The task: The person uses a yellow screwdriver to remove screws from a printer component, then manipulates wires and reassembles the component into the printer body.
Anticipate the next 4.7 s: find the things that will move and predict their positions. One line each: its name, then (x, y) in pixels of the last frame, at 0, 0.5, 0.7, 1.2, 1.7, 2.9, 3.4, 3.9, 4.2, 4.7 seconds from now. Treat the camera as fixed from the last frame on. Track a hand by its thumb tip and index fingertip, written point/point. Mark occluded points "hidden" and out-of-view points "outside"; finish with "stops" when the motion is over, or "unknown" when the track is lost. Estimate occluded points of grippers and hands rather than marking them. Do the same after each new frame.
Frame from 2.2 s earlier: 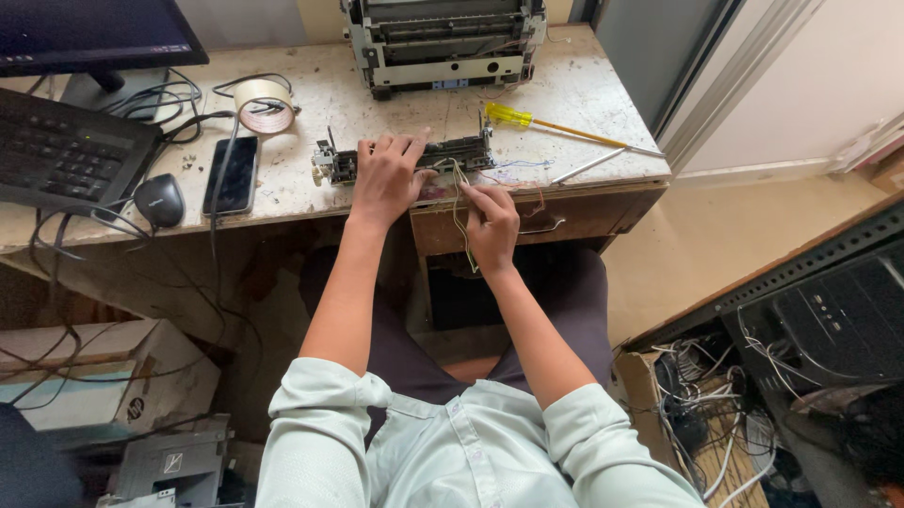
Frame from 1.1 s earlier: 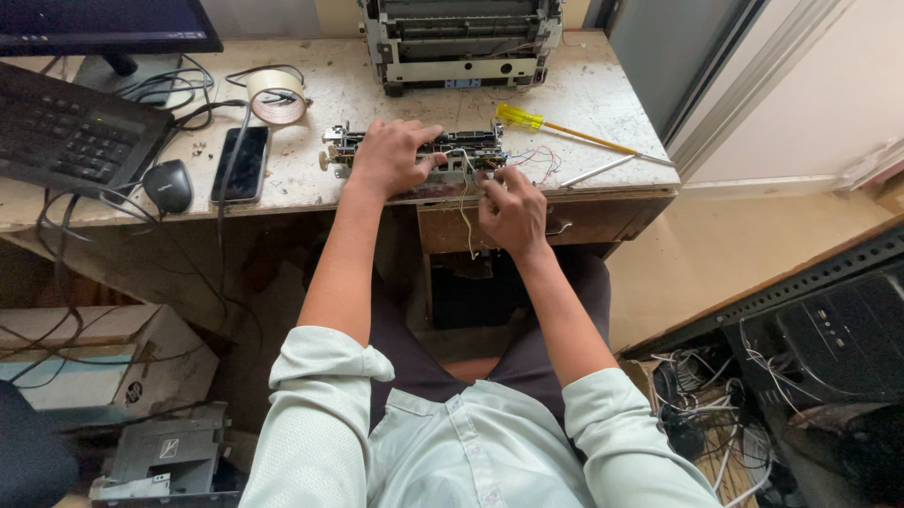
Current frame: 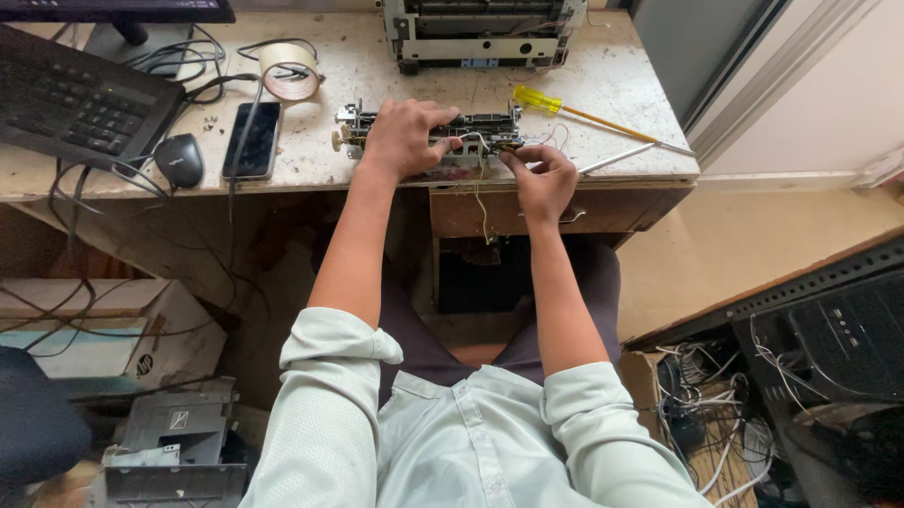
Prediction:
left hand: (462, 145)/(456, 114) (462, 144)/(454, 115) (462, 142)/(454, 114) (463, 143)/(455, 116) (460, 143)/(452, 116) (464, 136)/(452, 115) (493, 146)/(483, 102) (494, 147)/(481, 109) stops
right hand: (502, 156)/(514, 156) (513, 158)/(518, 156) (516, 153)/(515, 155) (520, 156)/(518, 159) (508, 154)/(516, 156) (519, 155)/(523, 151) (523, 149)/(527, 146) (516, 140)/(511, 142) (525, 150)/(525, 151) (515, 144)/(521, 146)

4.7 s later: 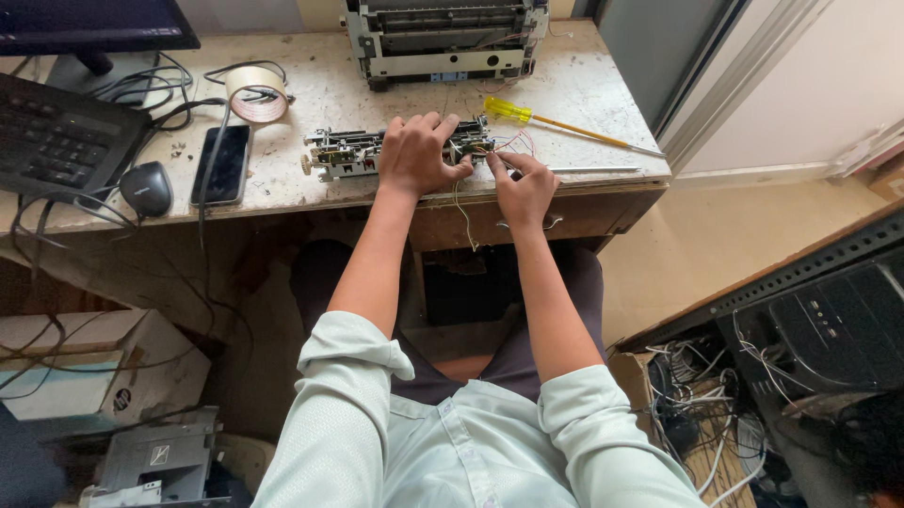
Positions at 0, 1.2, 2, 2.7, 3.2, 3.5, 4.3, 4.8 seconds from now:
left hand: (468, 159)/(450, 122) (467, 156)/(452, 123) (475, 168)/(460, 120) (460, 173)/(466, 128) (508, 322)/(507, 220) (652, 322)/(659, 206) (691, 327)/(707, 235) (627, 275)/(635, 210)
right hand: (488, 156)/(494, 157) (497, 148)/(497, 145) (487, 155)/(489, 154) (492, 157)/(504, 129) (479, 160)/(498, 138) (472, 156)/(490, 137) (474, 154)/(491, 136) (512, 145)/(508, 132)

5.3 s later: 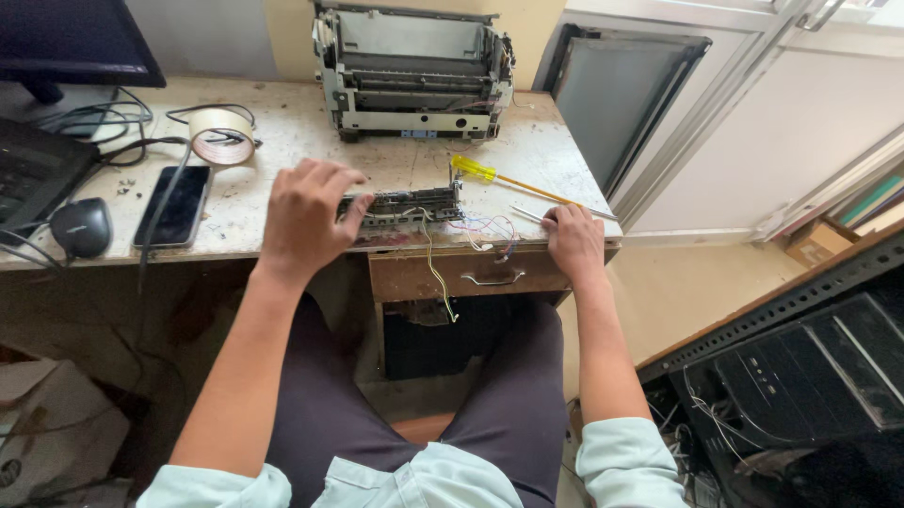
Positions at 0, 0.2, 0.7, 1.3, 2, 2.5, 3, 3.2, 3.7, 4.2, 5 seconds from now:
printer fuser assembly with wires: (381, 207) (385, 210) (378, 206) (378, 206) (378, 206) (384, 210) (382, 200) (383, 203) (350, 174) (344, 166) (365, 211)
yellow screwdriver: (525, 186) (525, 186) (525, 186) (525, 186) (525, 186) (531, 191) (567, 182) (557, 177) (566, 195) stops
printer body: (414, 78) (414, 78) (414, 78) (414, 78) (414, 78) (414, 78) (414, 78) (414, 78) (414, 78) (407, 67) (432, 135)
thin silver metal tool: (531, 216) (552, 201) (541, 190) (541, 241) hidden hidden hidden hidden hidden hidden hidden
left hand: (377, 193)/(364, 176) (387, 217)/(380, 210) (463, 347)/(471, 325) (499, 344)/(497, 316) (420, 308)/(419, 268) (398, 231)/(378, 184) (397, 223)/(364, 192) (397, 221)/(368, 188) (369, 188)/(340, 155) (367, 184)/(324, 155) (376, 212)/(349, 194)
right hand: (546, 220)/(550, 220) (562, 206)/(560, 211) (544, 194)/(545, 188) (560, 241)/(553, 234) (548, 214)/(570, 192) (553, 200)/(561, 191) (570, 200)/(581, 194) (561, 191)/(571, 180) (493, 173)/(490, 153) (422, 95)/(427, 60) (451, 166)/(447, 148)

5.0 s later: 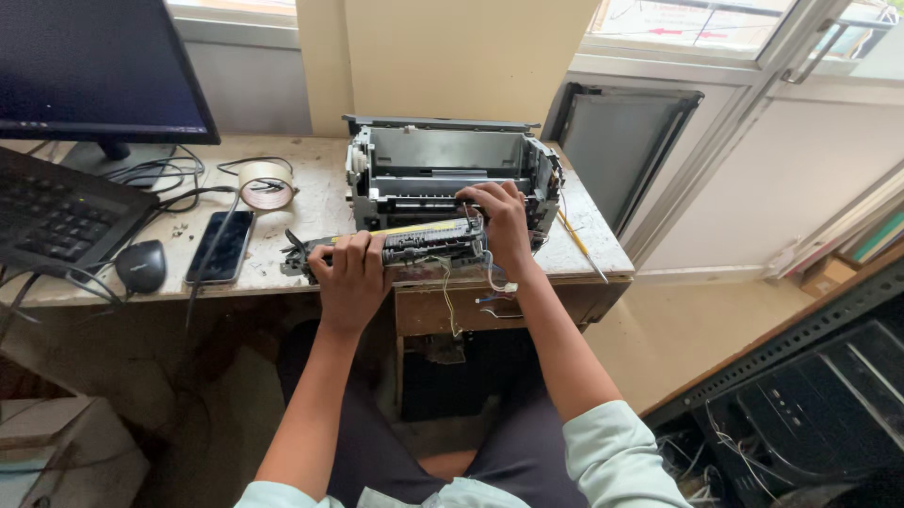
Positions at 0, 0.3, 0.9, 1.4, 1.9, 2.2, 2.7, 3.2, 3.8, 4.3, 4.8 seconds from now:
printer fuser assembly with wires: (391, 250) (431, 215) (465, 183) (466, 183) (462, 179) (465, 175) (466, 177) (465, 177) (457, 177) (443, 182) (442, 180)
left hand: (401, 250)/(378, 234) (428, 226)/(421, 194) (477, 210)/(455, 173) (479, 205)/(455, 167) (483, 208)/(460, 168) (487, 204)/(456, 173) (487, 207)/(455, 173) (491, 207)/(460, 172) (457, 212)/(426, 186) (356, 217)/(343, 201) (354, 215)/(339, 195)
right hand: (465, 209)/(462, 194) (576, 176)/(565, 165) (586, 238)/(573, 230) (549, 247)/(548, 242) (550, 250)/(552, 237) (549, 251)/(552, 240) (550, 253)/(554, 241) (548, 253)/(553, 242) (479, 222)/(506, 204) (422, 223)/(399, 148) (418, 220)/(399, 152)

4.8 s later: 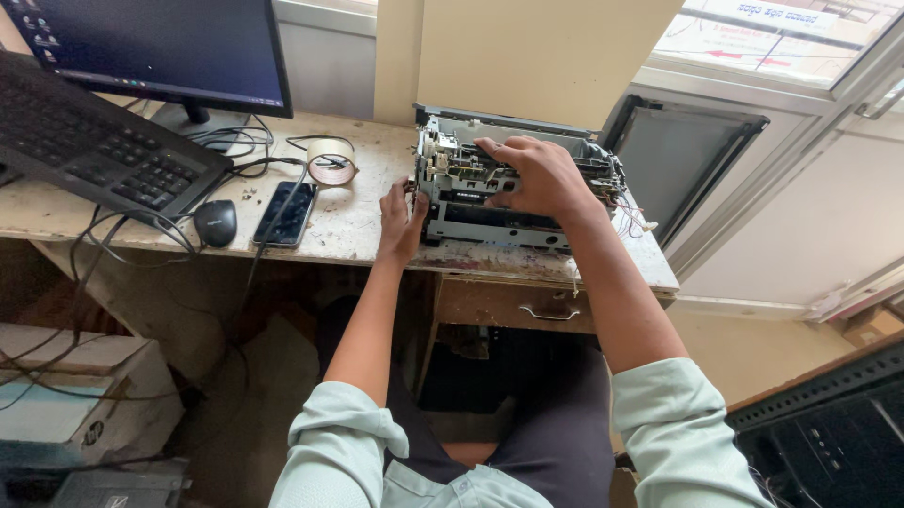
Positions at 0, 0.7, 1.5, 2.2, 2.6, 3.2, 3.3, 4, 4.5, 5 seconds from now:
printer fuser assembly with wires: (520, 169) (521, 167) (543, 176) (551, 173) (553, 172) (552, 174) (556, 173) (563, 175) (567, 178) (567, 183)
left hand: (425, 195)/(407, 176) (430, 196)/(412, 178) (436, 201)/(417, 183) (585, 208)/(590, 158) (586, 205)/(580, 161) (588, 199)/(579, 158) (587, 198)/(580, 158) (586, 208)/(582, 164) (577, 210)/(574, 169) (574, 213)/(576, 169)
right hand: (490, 206)/(480, 138) (488, 200)/(482, 133) (549, 207)/(571, 179) (620, 235)/(607, 233) (619, 233)/(603, 240) (618, 233)/(601, 235) (620, 232)/(605, 233) (603, 242)/(603, 239) stops

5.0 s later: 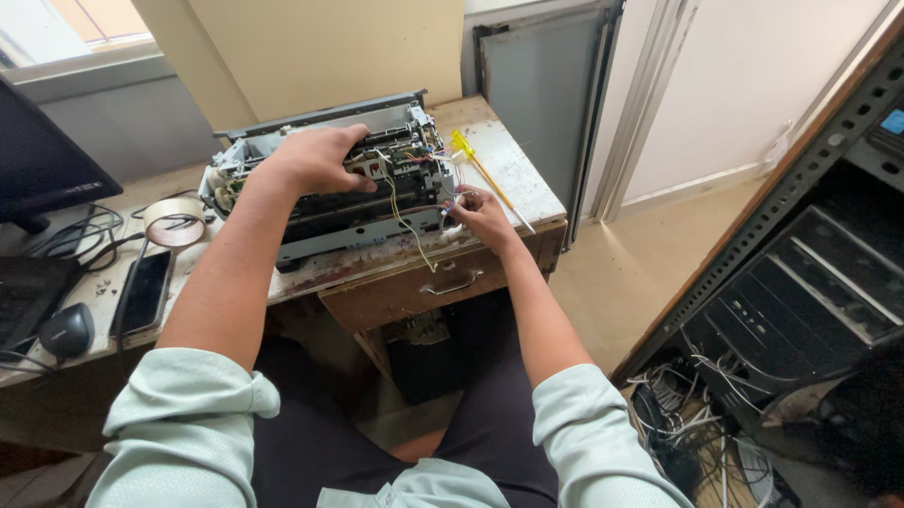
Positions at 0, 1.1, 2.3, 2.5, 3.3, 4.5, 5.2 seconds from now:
printer fuser assembly with wires: (329, 169) (290, 176) stops
yellow screwdriver: (490, 179) (490, 179) (490, 179) (489, 192) (559, 100) (418, 89) (479, 63)
small screw: hidden hidden hidden hidden (284, 195) (366, 218) (409, 212)
left hand: (369, 191)/(359, 144) (148, 283)/(144, 279) (81, 300)/(85, 304) (82, 295)/(78, 300) (288, 203)/(280, 190) (363, 224)/(363, 213) (403, 219)/(406, 207)
right hand: (446, 205)/(451, 193) (466, 182)/(461, 197) (469, 184)/(460, 194) (486, 194)/(497, 185) (538, 134)/(532, 118) (367, 166)/(366, 140) (431, 120)/(431, 100)

